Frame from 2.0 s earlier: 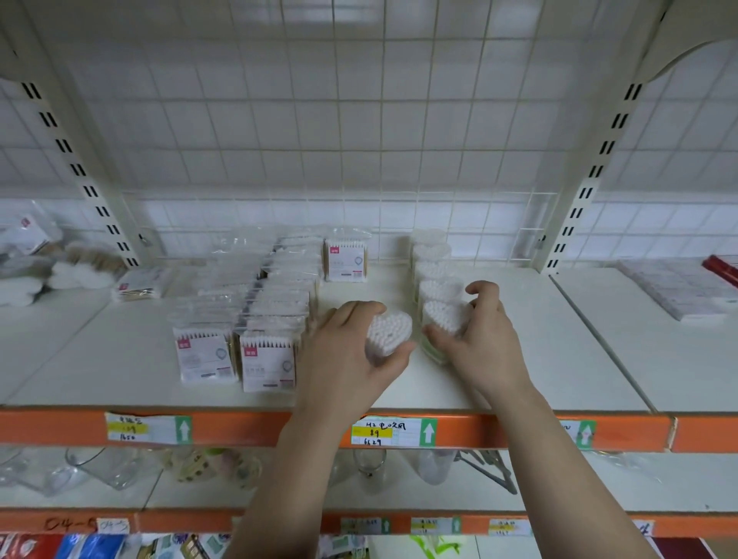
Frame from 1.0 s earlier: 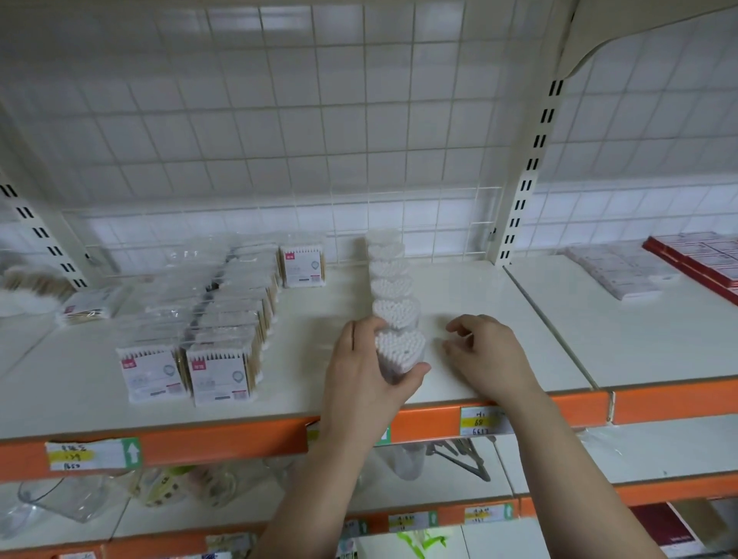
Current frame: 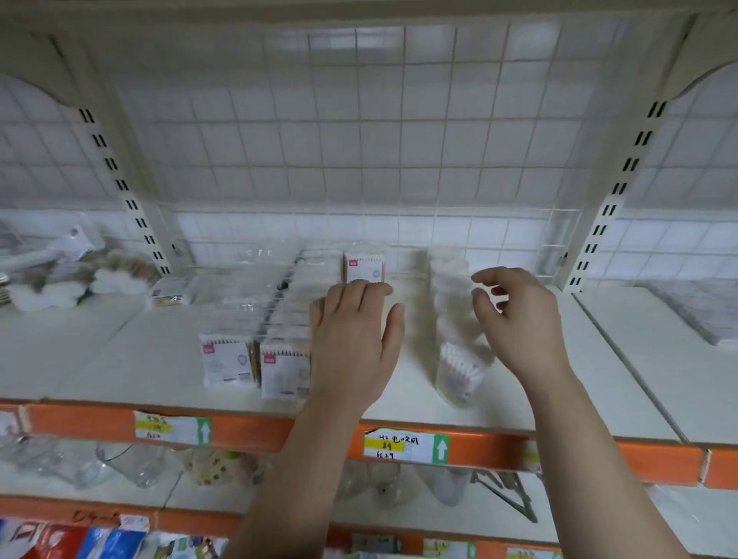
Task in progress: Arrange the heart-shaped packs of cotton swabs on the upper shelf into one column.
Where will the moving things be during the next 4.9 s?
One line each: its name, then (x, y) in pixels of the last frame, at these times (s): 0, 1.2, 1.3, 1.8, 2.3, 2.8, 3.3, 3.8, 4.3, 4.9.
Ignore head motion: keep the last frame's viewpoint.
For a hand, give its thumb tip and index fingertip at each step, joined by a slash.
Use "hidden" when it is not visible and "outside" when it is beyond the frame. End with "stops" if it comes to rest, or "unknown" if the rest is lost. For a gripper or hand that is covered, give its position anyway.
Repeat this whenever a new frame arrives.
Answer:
heart-shaped cotton swab pack: hidden (27, 282) (27, 282) (49, 276) (42, 280) (41, 283) (49, 288) (68, 289) (88, 281) (127, 258)
heart-shaped cotton swab pack: hidden (14, 286) (14, 286) (14, 286) (15, 285) (20, 286) outside (6, 296) (29, 284) (85, 280)
left hand: (393, 304)/(384, 293) outside outside outside (4, 291)/(3, 286) (18, 284)/(2, 278) outside (36, 309)/(0, 292) (43, 285)/(40, 267) (74, 259)/(82, 268)
right hand: (480, 290)/(471, 277) (28, 292)/(25, 284) (29, 294)/(31, 283) (35, 296)/(63, 275) (35, 280)/(57, 263) (42, 282)/(54, 265) (48, 287)/(61, 271) (68, 291)/(76, 275) (92, 281)/(102, 264) (131, 259)/(139, 244)

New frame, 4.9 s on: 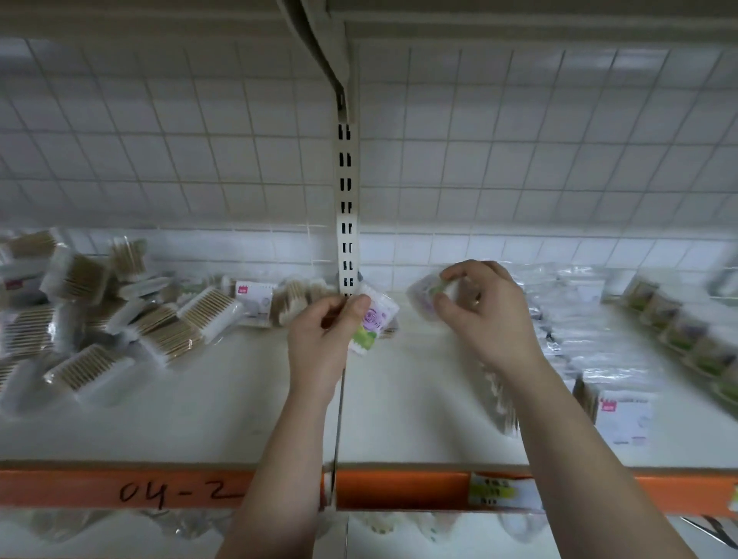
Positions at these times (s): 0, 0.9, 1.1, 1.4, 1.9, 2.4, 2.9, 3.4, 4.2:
heart-shaped cotton swab pack: (434, 295) outside outside outside outside outside (716, 286) (714, 287) hidden
heart-shaped cotton swab pack: (369, 319) (663, 285) (692, 293) (693, 281) outside outside (728, 277) (737, 273) outside
left hand: (365, 297)/(363, 305) (709, 274)/(659, 269) (723, 278)/(683, 263) (733, 274)/(685, 250) outside outside/(730, 249) outside/(711, 250) outside/(720, 249) outside
right hand: (436, 296)/(441, 278) outside outside outside outside outside (700, 297)/(704, 271) (700, 292)/(701, 269) outside

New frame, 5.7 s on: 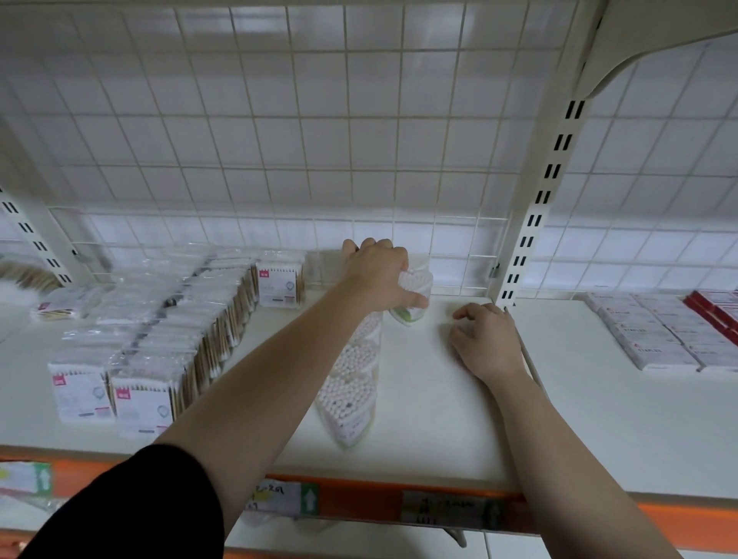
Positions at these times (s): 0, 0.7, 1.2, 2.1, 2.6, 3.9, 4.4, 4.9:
left hand: (429, 298)/(405, 265) (280, 245)/(265, 207) outside outside outside outside outside outside
right hand: (457, 331)/(455, 320) (341, 262)/(336, 245) outside outside outside (11, 272)/(1, 261) outside/(1, 276) outside

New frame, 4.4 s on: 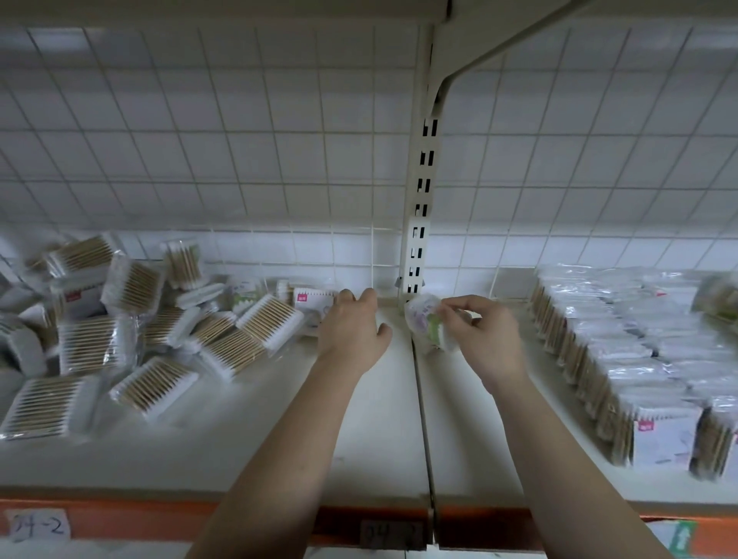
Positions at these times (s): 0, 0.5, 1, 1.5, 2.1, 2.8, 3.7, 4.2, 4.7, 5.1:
heart-shaped cotton swab pack: (428, 319) (432, 317) (433, 324) (517, 328) outside outside outside stops
heart-shaped cotton swab pack: hidden (369, 311) (361, 316) (437, 303) outside outside outside outside outside outside
left hand: (383, 325)/(369, 309) (372, 322)/(361, 280) (371, 305)/(360, 286) (427, 304)/(437, 282) outside outside outside outside outside outside
right hand: (440, 306)/(440, 306) (427, 313)/(450, 298) (419, 331)/(435, 302) (501, 333)/(529, 296) outside outside outside outside outside outside

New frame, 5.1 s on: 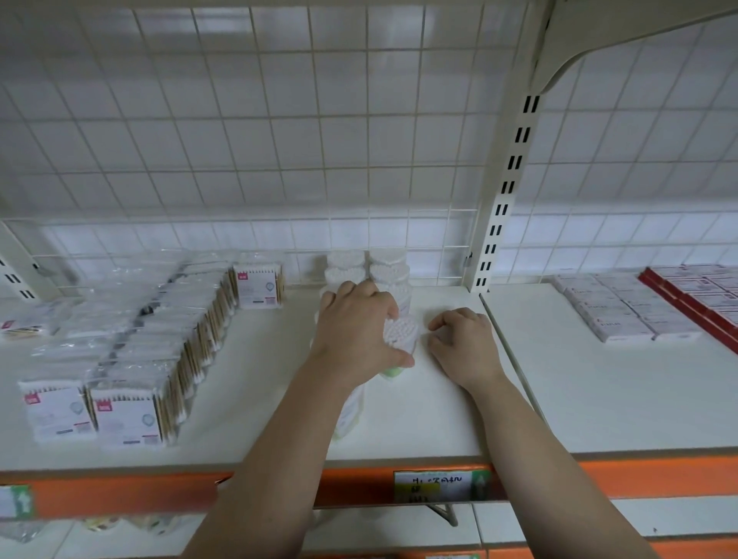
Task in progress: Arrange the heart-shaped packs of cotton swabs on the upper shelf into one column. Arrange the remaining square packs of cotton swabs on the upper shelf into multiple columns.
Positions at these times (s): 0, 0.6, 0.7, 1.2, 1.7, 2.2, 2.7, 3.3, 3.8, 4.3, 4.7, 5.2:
heart-shaped cotton swab pack: (399, 342) (394, 330) stops
left hand: (416, 358)/(398, 308) (404, 347)/(392, 300) (406, 347)/(392, 298) (278, 292)/(278, 299) outside outside outside outside outside outside outside outside
right hand: (434, 340)/(429, 334) (434, 339)/(430, 326) (439, 332)/(433, 315) (346, 284)/(337, 266) outside outside outside outside outside outside outside outside

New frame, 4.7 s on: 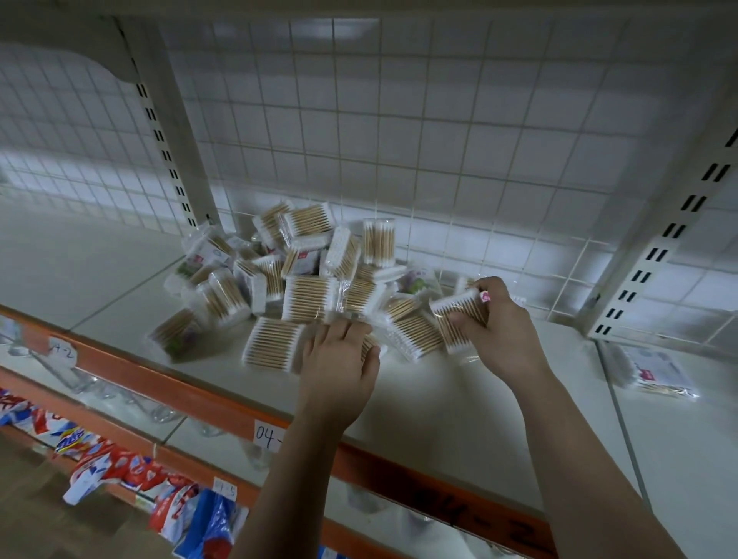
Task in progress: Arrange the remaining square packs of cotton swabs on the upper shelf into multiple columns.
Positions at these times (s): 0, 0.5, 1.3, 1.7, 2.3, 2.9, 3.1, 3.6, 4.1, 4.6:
square cotton swab pack: (460, 319) (464, 324) (464, 355) (472, 389) (730, 511) outside outside outside outside outside
square cotton swab pack: (367, 347) (375, 358) (373, 343) (386, 344) (583, 459) outside outside outside outside outside
left hand: (374, 347)/(367, 330) (397, 369)/(374, 339) (384, 342)/(376, 333) (404, 343)/(387, 331) (654, 461)/(601, 423) outside outside outside outside outside
right hand: (454, 313)/(470, 290) (460, 327)/(475, 298) (475, 344)/(473, 345) (479, 369)/(484, 378) outside outside outside outside outside outside

